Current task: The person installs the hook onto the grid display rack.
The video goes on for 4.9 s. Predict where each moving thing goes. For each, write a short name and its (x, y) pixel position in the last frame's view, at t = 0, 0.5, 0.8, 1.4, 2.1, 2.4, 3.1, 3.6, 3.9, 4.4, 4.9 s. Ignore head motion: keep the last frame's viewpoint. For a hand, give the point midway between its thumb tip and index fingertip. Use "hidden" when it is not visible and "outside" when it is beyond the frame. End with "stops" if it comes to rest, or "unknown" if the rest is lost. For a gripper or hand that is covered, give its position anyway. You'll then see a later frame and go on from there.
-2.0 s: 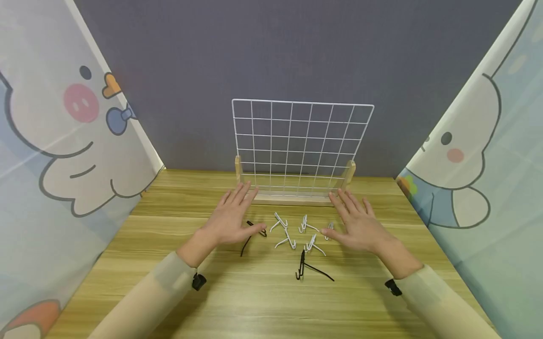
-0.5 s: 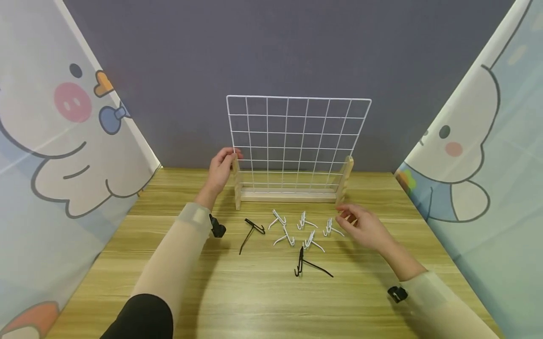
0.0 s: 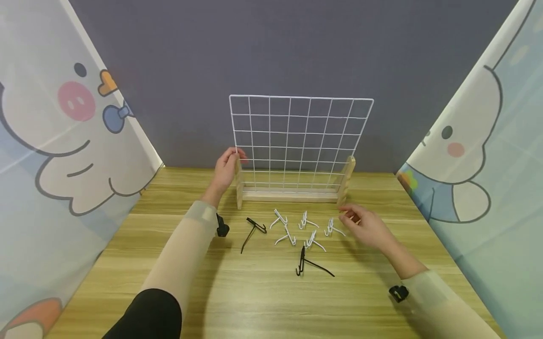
white metal hook: (332, 227) (332, 227) (332, 227) (332, 226) (332, 226) (332, 225) (331, 226) (332, 225) (333, 222) (332, 213) (326, 204)
right hand: (342, 216) (343, 225) (341, 232) (338, 235) (339, 234) (339, 234) (339, 235) (338, 234) (339, 232) (339, 222) (332, 212)

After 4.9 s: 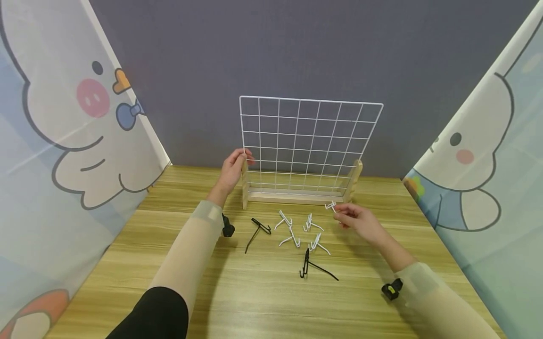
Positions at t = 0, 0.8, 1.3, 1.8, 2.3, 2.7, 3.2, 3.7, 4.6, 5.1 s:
white metal hook: (332, 206) (315, 196) (305, 188) (296, 178) (290, 165) (288, 161) (287, 150) (287, 141) stops
right hand: (337, 215) (319, 204) (307, 195) (296, 184) (290, 173) (288, 169) (286, 157) (286, 147) stops

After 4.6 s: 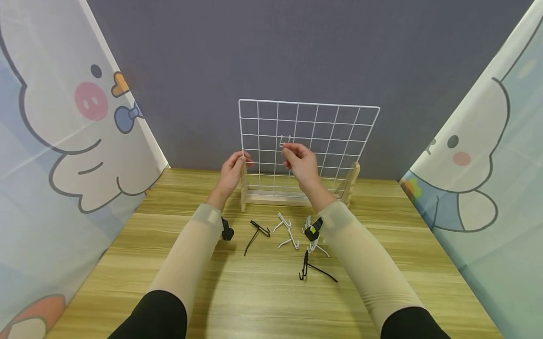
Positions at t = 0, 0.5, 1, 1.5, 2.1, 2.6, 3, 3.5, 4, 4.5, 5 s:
right hand: (283, 147) (282, 149) (283, 149) (285, 152) (293, 165) (307, 195) (318, 212) (324, 217) (321, 226) (316, 227) (314, 231)

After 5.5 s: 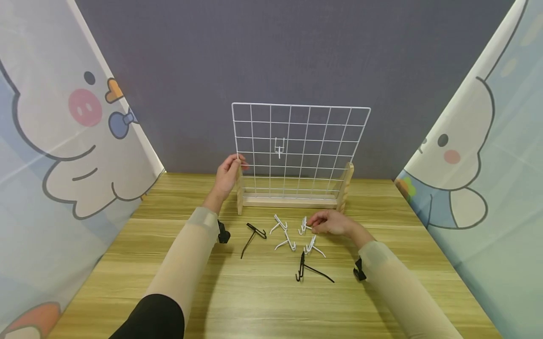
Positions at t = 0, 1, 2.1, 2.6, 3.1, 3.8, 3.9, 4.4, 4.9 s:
white metal hook: (305, 225) (305, 225) (305, 225) (305, 225) (305, 224) (306, 222) (305, 221) (307, 217) (311, 213)

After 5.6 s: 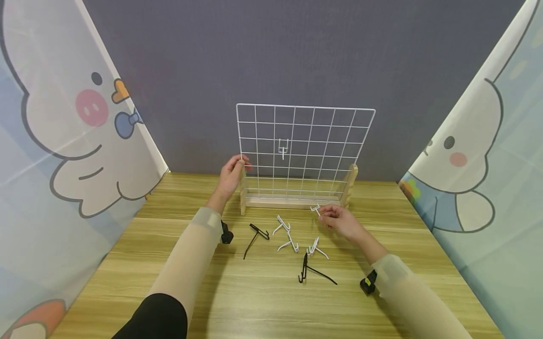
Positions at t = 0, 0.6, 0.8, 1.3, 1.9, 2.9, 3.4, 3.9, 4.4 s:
white metal hook: (316, 209) (316, 207) (317, 206) (321, 199) (328, 183) (335, 155) (337, 148) stops
right hand: (320, 218) (321, 218) (321, 217) (323, 207) (329, 192) (335, 162) (336, 154) stops

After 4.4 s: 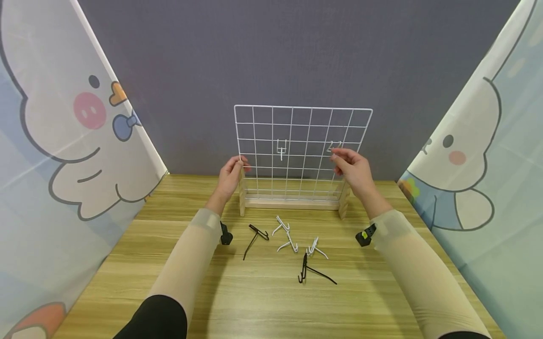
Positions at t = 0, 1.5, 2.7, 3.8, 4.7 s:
right hand: (333, 153) (337, 154) (334, 192) (324, 256) (320, 256)

